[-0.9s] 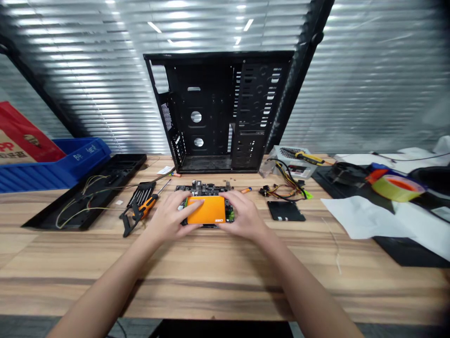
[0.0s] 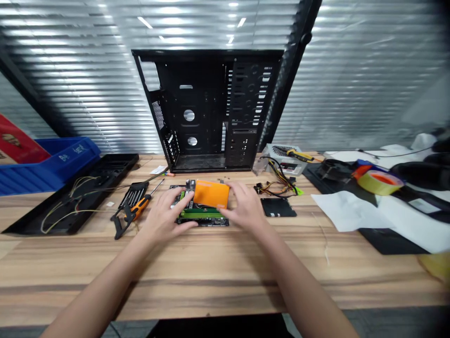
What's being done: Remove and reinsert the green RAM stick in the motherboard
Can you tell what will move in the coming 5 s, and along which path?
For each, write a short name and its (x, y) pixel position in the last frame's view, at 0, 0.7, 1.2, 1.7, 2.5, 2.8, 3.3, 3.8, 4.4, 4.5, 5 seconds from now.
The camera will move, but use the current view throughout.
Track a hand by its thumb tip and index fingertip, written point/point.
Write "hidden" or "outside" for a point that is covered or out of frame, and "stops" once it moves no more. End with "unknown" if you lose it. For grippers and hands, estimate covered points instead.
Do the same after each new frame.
orange SSD: (212, 194) (243, 180) (244, 181) (243, 178) (248, 190) (243, 199) (242, 210) stops
left hand: (194, 220)/(194, 193) (189, 214)/(192, 204) (184, 214)/(185, 208) stops
right hand: (222, 205)/(225, 186) (245, 191)/(257, 179) (243, 190)/(256, 178) (241, 187)/(256, 173) (236, 186)/(252, 172) (233, 190)/(246, 180) (231, 196)/(242, 196) (232, 198)/(243, 192) (232, 199)/(244, 193) (233, 199)/(244, 193) (235, 198)/(246, 197)

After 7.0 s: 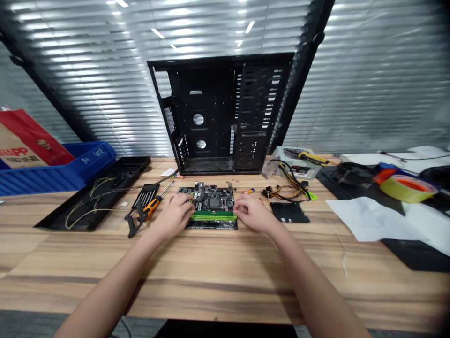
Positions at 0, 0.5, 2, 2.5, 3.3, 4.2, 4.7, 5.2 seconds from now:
right hand: (236, 211)/(234, 214) (235, 212)/(234, 214) (239, 212)/(237, 215) (239, 212)/(237, 215) (239, 213)/(240, 217) (238, 216)/(239, 222) (238, 213)/(240, 221) (237, 213)/(236, 219)

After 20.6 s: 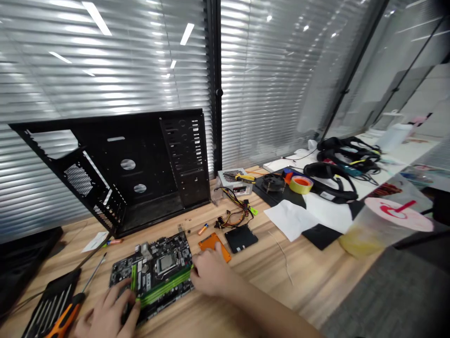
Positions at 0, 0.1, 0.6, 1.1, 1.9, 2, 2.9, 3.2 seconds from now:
green RAM stick: (166, 284) (166, 286) (165, 287) (166, 289) stops
right hand: (193, 273)/(197, 273) (193, 273)/(197, 272) (195, 271)/(197, 275) (199, 273)/(195, 274) (202, 272)/(196, 277) (200, 271)/(197, 277) (187, 270)/(199, 282) (187, 270)/(198, 282)

